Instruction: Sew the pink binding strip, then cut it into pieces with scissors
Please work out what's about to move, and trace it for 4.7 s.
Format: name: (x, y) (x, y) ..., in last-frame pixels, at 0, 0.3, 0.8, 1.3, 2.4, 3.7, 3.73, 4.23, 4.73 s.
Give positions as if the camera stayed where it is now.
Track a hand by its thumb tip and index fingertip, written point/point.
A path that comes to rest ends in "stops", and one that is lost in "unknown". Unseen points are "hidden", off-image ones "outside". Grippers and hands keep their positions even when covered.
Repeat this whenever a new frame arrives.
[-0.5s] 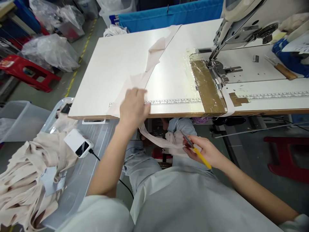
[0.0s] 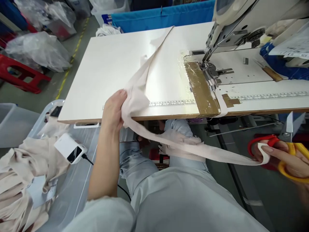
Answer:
red and yellow handled scissors: (284, 147) (246, 150) (180, 158) (175, 155) (184, 158) (179, 156) (179, 156) (176, 156) (174, 155)
long pink fabric binding strip: (135, 100) (139, 97) (143, 103) (143, 104) (145, 100) (114, 99) stops
left hand: (127, 93)/(130, 99) (141, 147)/(141, 149) (153, 154)/(155, 158) (154, 154)/(156, 158) (145, 131)/(146, 132) (156, 151)/(156, 154) (156, 151)/(156, 154) (155, 151)/(154, 155) (157, 151)/(155, 157)
right hand: (259, 145)/(268, 157) (225, 153)/(232, 152) (172, 164)/(183, 159) (169, 162)/(179, 156) (175, 161)/(188, 158) (171, 163)/(182, 158) (171, 163)/(182, 158) (170, 162)/(183, 157) (168, 161)/(181, 156)

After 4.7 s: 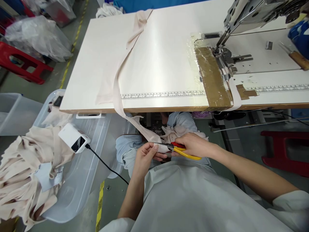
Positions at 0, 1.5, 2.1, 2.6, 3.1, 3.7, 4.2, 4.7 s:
red and yellow handled scissors: (178, 148) (212, 149) (179, 144) (176, 144) (173, 144) (191, 152) (192, 148) (191, 144)
long pink fabric binding strip: (115, 87) (142, 87) (145, 86) (146, 86) (147, 86) (148, 85) (133, 86) (137, 85)
left hand: (160, 143)/(158, 149) (152, 145)/(154, 145) (155, 141)/(155, 144) (155, 141)/(156, 145) (156, 141)/(156, 147) (159, 119)/(158, 119) (134, 152)/(136, 150) (159, 139)/(159, 143)
right hand: (170, 154)/(185, 149) (201, 152)/(208, 154) (170, 151)/(181, 148) (169, 150)/(182, 145) (167, 148)/(179, 145) (181, 156)/(195, 154) (181, 150)/(194, 149) (181, 148)/(193, 146)

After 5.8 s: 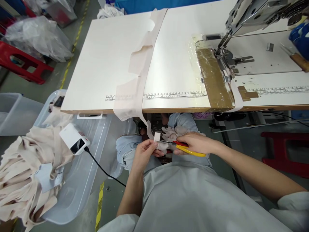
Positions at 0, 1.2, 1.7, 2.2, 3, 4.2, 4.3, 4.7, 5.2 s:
red and yellow handled scissors: (181, 146) (178, 144) outside (232, 151) (184, 150) (183, 148) (186, 150) (197, 146) (199, 148)
long pink fabric binding strip: (137, 88) (139, 85) (133, 69) (137, 90) (148, 94) (152, 84) (152, 84) (154, 86) (148, 87)
left hand: (160, 141)/(159, 146) (166, 136)/(164, 137) (136, 78)/(135, 81) (149, 141)/(148, 144) (156, 146)/(157, 150) (148, 132)/(142, 125) (149, 125)/(145, 119) (155, 127)/(155, 124) (142, 145)/(140, 143)
right hand: (173, 151)/(186, 149) (171, 144)/(178, 144) (273, 136)/(263, 139) (218, 149)/(226, 153) (176, 156)/(188, 152) (175, 152)/(189, 149) (177, 152)/(191, 150) (186, 149)/(197, 149) (188, 150)/(199, 152)

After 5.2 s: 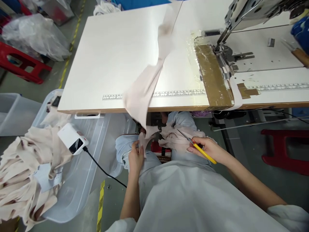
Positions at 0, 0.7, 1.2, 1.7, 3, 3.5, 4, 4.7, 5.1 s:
red and yellow handled scissors: (197, 147) (185, 148) (184, 150) (182, 149) (269, 133) outside (242, 153) (178, 150) (178, 150)
long pink fabric binding strip: (145, 87) (153, 90) (153, 91) (153, 91) (147, 72) (136, 89) (160, 89) (162, 89) (162, 89)
left hand: (140, 145)/(139, 143) (162, 145)/(161, 149) (160, 146)/(162, 151) (160, 148)/(161, 153) (144, 93)/(141, 90) (120, 95)/(121, 104) (155, 147)/(156, 149) (158, 148)/(157, 151) (158, 147)/(158, 151)
right hand: (186, 150)/(197, 151) (176, 155)/(188, 150) (175, 155)/(188, 148) (174, 155)/(187, 150) (236, 134)/(227, 137) (285, 148)/outside unknown

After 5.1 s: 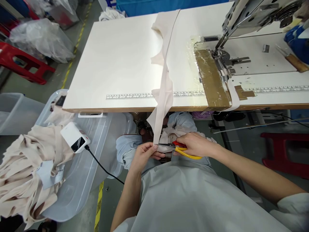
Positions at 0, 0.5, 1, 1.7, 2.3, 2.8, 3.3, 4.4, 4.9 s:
red and yellow handled scissors: (179, 148) (180, 148) (197, 146) (186, 148) (182, 149) (181, 148) (178, 148) (306, 146) (216, 154)
long pink fabric binding strip: (165, 89) (166, 81) (154, 87) (145, 88) (144, 87) (144, 87) (145, 86) (142, 81) (148, 92)
left hand: (159, 145)/(159, 149) (155, 138)/(153, 136) (140, 132)/(143, 134) (158, 142)/(158, 146) (160, 143)/(160, 147) (159, 143)/(160, 148) (161, 143)/(162, 149) (140, 85)/(141, 90) (155, 148)/(155, 150)
right hand: (173, 153)/(185, 149) (173, 152)/(187, 149) (187, 149)/(199, 149) (176, 153)/(187, 151) (174, 156)/(186, 151) (173, 154)/(186, 150) (172, 154)/(184, 150) (282, 133)/(279, 143) (197, 155)/(205, 156)

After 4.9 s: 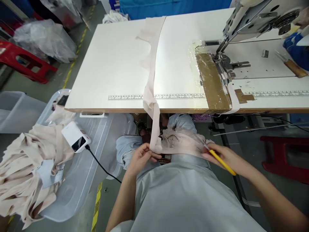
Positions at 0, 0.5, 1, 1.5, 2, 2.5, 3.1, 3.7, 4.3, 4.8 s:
red and yellow handled scissors: (215, 156) (181, 152) (177, 150) (175, 150) (190, 154) (195, 150) (199, 156) (192, 148) (183, 151) (180, 148)
long pink fabric binding strip: (150, 93) (150, 94) (150, 94) (151, 92) (151, 88) (153, 84) (140, 84) (141, 88) (143, 87) (145, 86)
left hand: (155, 149)/(155, 151) (157, 148)/(159, 153) (158, 148)/(159, 152) (157, 148)/(158, 153) (150, 124)/(151, 125) (156, 123)/(147, 116) (141, 150)/(142, 147) (166, 147)/(165, 148) (161, 145)/(161, 149) (161, 145)/(161, 149)
right hand: (197, 157)/(205, 158) (173, 158)/(185, 154) (171, 156)/(183, 151) (171, 153)/(181, 151) (181, 156)/(194, 155) (184, 153)/(194, 154) (187, 159)/(198, 159) (181, 154)/(192, 153) (175, 157)/(187, 152) (174, 154)/(187, 149)

